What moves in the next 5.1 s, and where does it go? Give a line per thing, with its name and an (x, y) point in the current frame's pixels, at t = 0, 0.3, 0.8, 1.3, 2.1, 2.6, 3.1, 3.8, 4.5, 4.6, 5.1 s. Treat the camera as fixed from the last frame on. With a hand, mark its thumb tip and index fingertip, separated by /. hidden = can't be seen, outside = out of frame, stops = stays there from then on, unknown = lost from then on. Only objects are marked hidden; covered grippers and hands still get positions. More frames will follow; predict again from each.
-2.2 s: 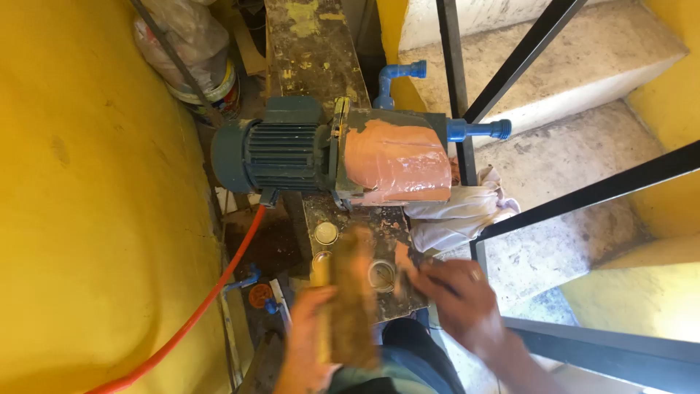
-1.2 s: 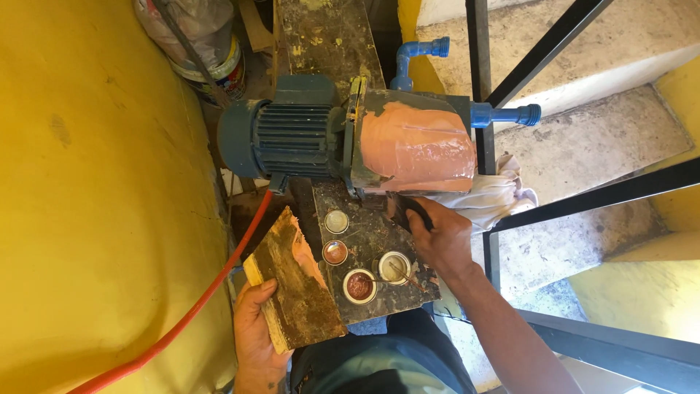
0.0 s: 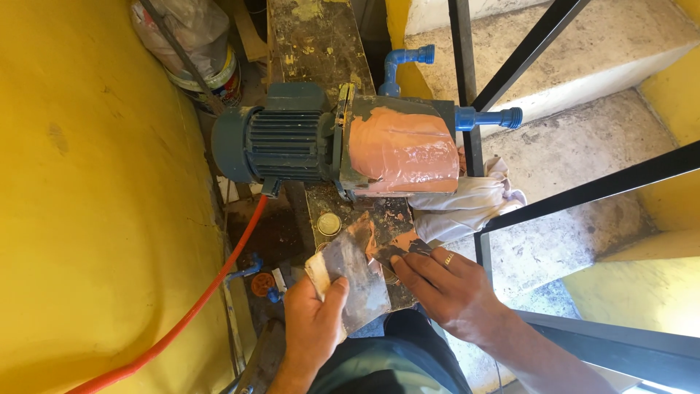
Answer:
wide metal scraper with wooden grip: (352, 276) (355, 285) (307, 290) (294, 287) (290, 283) (289, 286) (290, 283) (297, 282) (365, 316) (361, 310) (295, 297)
small black putty scraper: (396, 246) (398, 232) (395, 204) (395, 205) (418, 207) (382, 208) (396, 203) (434, 212) (398, 276) (404, 274) (379, 210)
left hand: (342, 282)/(346, 280) (349, 293)/(346, 302) (296, 299)/(297, 290) (279, 295)/(278, 281) (276, 290)/(275, 274) (272, 292)/(269, 275) (274, 290)/(272, 277) (280, 289)/(281, 274) (339, 298)/(351, 285) (334, 301)/(344, 286) (267, 292)/(277, 276)
right hand: (412, 279)/(396, 257) (415, 253)/(400, 237) (403, 209)/(403, 199) (406, 225)/(399, 213) (425, 208)/(430, 197) (389, 222)/(382, 207) (404, 206)/(406, 197) (445, 208)/(451, 200) (400, 301)/(402, 293) (407, 291)/(409, 286) (388, 222)/(389, 208)

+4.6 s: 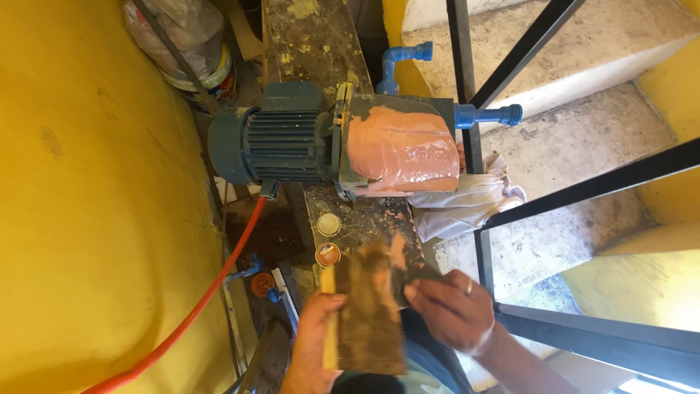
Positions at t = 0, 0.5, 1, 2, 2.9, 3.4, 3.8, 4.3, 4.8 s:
wide metal scraper with wooden grip: (364, 312) (297, 300) (295, 301) (287, 307) (293, 306) (296, 299) (295, 305) (293, 302) (298, 300)
small black putty scraper: (407, 276) (380, 211) (396, 210) (453, 214) (421, 205) (446, 218) (382, 209) (396, 209) (410, 214)
left hand: (337, 303)/(346, 287) (270, 296)/(279, 279) (268, 298)/(281, 282) (263, 305)/(275, 281) (268, 302)/(279, 282) (271, 298)/(281, 278) (271, 302)/(282, 282) (269, 298)/(279, 281) (276, 296)/(286, 274)
right hand: (411, 293)/(412, 288) (389, 223)/(390, 208) (401, 209)/(405, 200) (466, 216)/(472, 208) (430, 206)/(433, 198) (460, 218)/(467, 211) (387, 217)/(390, 207) (402, 209)/(406, 199) (417, 212)/(421, 204)

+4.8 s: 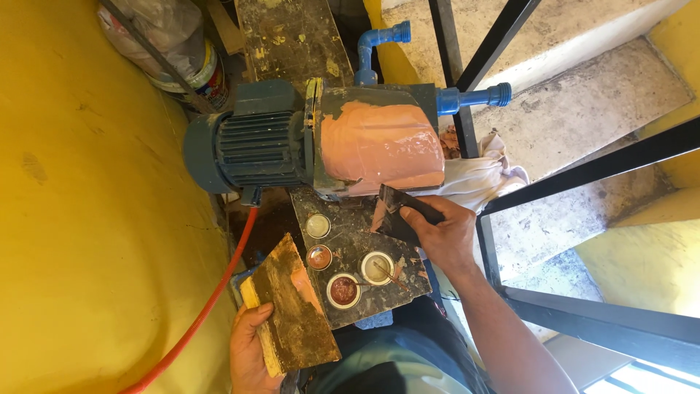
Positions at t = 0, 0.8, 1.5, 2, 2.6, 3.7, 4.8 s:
wide metal scraper with wooden grip: (289, 310) (293, 308) (282, 313) (292, 312) (300, 310) (366, 299) (326, 305)
small black putty scraper: (398, 213) (404, 227) (403, 207) (358, 207) (419, 207) (414, 252) (405, 212)
left hand: (265, 308)/(275, 284) (269, 308)/(279, 289) (256, 312)/(264, 289) (266, 312)/(275, 289) (275, 307)/(282, 289) (354, 302)/(358, 306) (310, 311)/(311, 289)
right hand: (404, 210)/(409, 202) (405, 232)/(407, 223) (406, 210)/(408, 202) (361, 212)/(363, 204) (425, 206)/(430, 198) (421, 278)/(410, 264) (407, 218)/(407, 206)

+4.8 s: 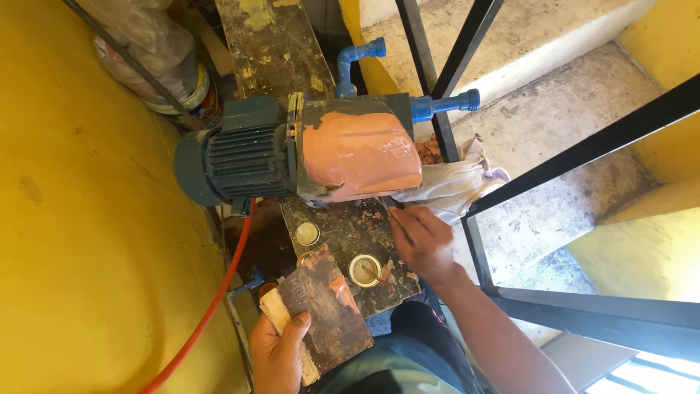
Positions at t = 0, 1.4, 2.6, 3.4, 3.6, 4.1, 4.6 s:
wide metal scraper with wooden grip: (319, 311) (320, 312) (318, 314) (315, 315) (318, 316) (374, 321) (311, 286)
small black putty scraper: (392, 216) (395, 216) (445, 213) (411, 205) (431, 210) (421, 302) (432, 240)
left hand: (303, 317)/(305, 296) (300, 318)/(295, 288) (297, 319)/(290, 291) (293, 323)/(284, 290) (297, 320)/(292, 291) (361, 305)/(379, 286) (287, 289)/(291, 270)
right hand: (394, 222)/(393, 210) (393, 219)/(394, 209) (447, 213)/(451, 206) (418, 205)/(420, 198) (437, 209)/(440, 202) (420, 283)/(410, 263) (438, 242)/(443, 235)

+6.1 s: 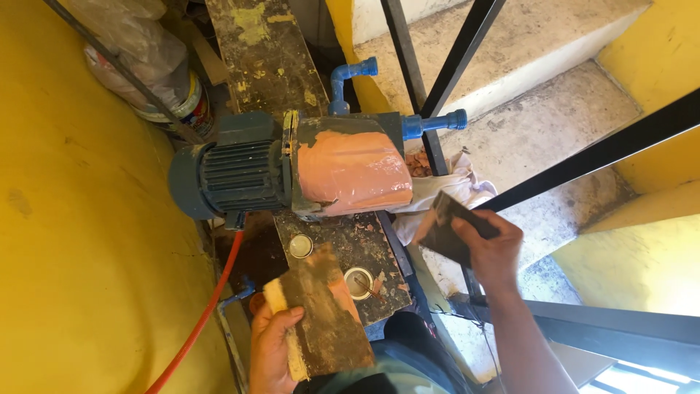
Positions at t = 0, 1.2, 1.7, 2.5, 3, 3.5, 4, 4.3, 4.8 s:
wide metal scraper with wooden grip: (319, 315) (285, 321) (289, 323) (294, 321) (292, 326) (293, 324) (294, 331) stops
small black putty scraper: (448, 230) (372, 229) (384, 233) (427, 233) (379, 229) (418, 225) (370, 227) (379, 221) (372, 225)
left hand: (295, 311)/(298, 287) (263, 314)/(278, 289) (267, 315)/(280, 293) (274, 311)/(287, 289) (269, 318)/(285, 292) (272, 316)/(285, 293) (272, 323)/(283, 299) stops
right hand: (456, 222)/(459, 219) (374, 228)/(381, 225) (389, 229)/(392, 224) (431, 230)/(435, 230) (378, 233)/(386, 231) (426, 225)/(432, 225) (378, 232)/(383, 225) (389, 224)/(395, 216) (374, 234)/(380, 233)

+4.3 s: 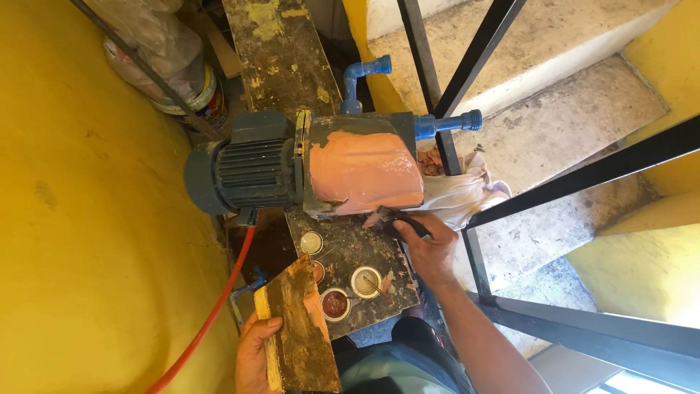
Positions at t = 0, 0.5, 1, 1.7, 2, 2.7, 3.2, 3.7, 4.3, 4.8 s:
wide metal scraper with wooden grip: (296, 329) (298, 329) (298, 325) (335, 296) (345, 296) (309, 317) (308, 317) (308, 313) (310, 313) (314, 311)
small black putty scraper: (388, 221) (381, 225) (406, 231) (400, 277) (395, 271) (368, 226) (362, 228) (370, 228) (382, 229) (405, 225)
left hand: (276, 321)/(287, 297) (277, 320)/(288, 293) (278, 318)/(290, 294) (322, 302)/(326, 291) (337, 300)/(339, 307) (297, 323)/(298, 307) (296, 322)/(296, 304) (296, 320)/(296, 304) (296, 319)/(295, 301) (302, 318)/(303, 301)
right hand: (398, 224)/(404, 216) (383, 234)/(389, 233) (412, 228)/(417, 225) (405, 302)/(398, 293) (394, 302)/(386, 286) (380, 233)/(388, 227) (375, 228)/(382, 226) (375, 237)/(380, 224) (391, 229)/(397, 222) (418, 225)/(424, 220)

